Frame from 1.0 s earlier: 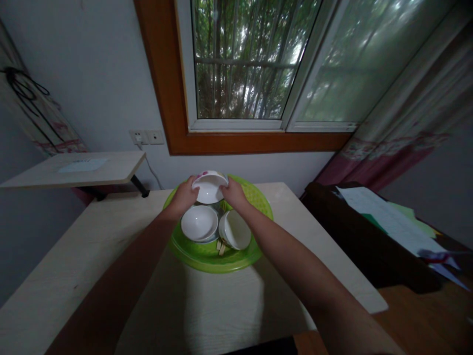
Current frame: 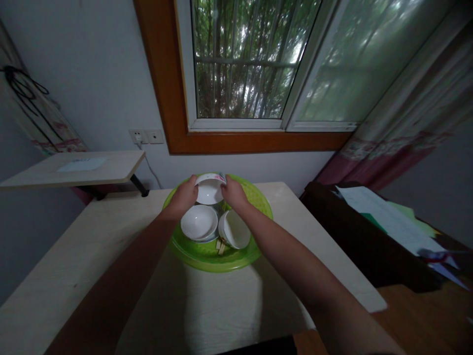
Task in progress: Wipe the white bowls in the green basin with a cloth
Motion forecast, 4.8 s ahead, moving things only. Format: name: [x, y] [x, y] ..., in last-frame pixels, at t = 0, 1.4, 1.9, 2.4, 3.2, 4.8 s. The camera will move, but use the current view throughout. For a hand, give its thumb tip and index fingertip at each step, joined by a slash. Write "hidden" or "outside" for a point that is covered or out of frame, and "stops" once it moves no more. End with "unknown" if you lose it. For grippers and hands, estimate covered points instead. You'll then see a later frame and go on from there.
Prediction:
left hand: [197, 186]/[201, 183] [195, 187]/[198, 182] [196, 186]/[198, 182] [196, 187]/[198, 182] [195, 188]/[198, 184] [204, 190]/[212, 178]

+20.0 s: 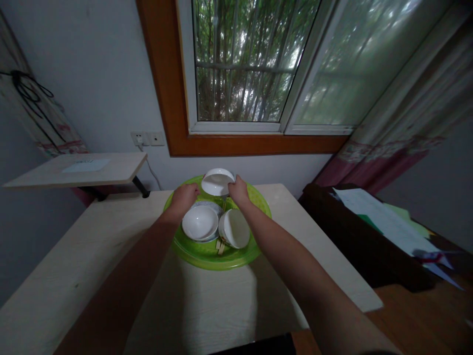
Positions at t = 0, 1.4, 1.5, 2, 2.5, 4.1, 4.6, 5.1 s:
white bowl with flower pattern: [218, 182] [212, 185] [212, 184] [211, 185] [210, 186] [204, 184] stops
gray-blue cloth: hidden hidden hidden hidden [220, 175] [211, 184] [216, 183] [208, 190]
right hand: [232, 185]/[229, 181] [225, 190]/[220, 183] [225, 189]/[220, 182] [222, 188]/[219, 182] [224, 186]/[219, 180] [198, 203]/[194, 198] [196, 206]/[199, 191] [195, 204]/[206, 203]

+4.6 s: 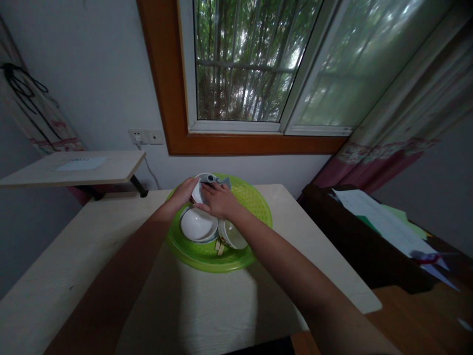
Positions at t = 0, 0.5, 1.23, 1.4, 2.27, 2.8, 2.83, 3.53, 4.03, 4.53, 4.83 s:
gray-blue cloth: [215, 183] [207, 190] [207, 188] [199, 190] [206, 185] [199, 193] [199, 193] [206, 186] [193, 199] [199, 196] [203, 194]
right hand: [195, 206]/[198, 191] [194, 205]/[205, 203] [192, 207]/[195, 188] [195, 199]/[198, 188] [195, 207]/[205, 188] [193, 216]/[192, 196] [192, 217]/[192, 196] [205, 204]/[207, 196] [200, 214]/[192, 189] [207, 199]/[204, 197] [206, 199]/[207, 198]

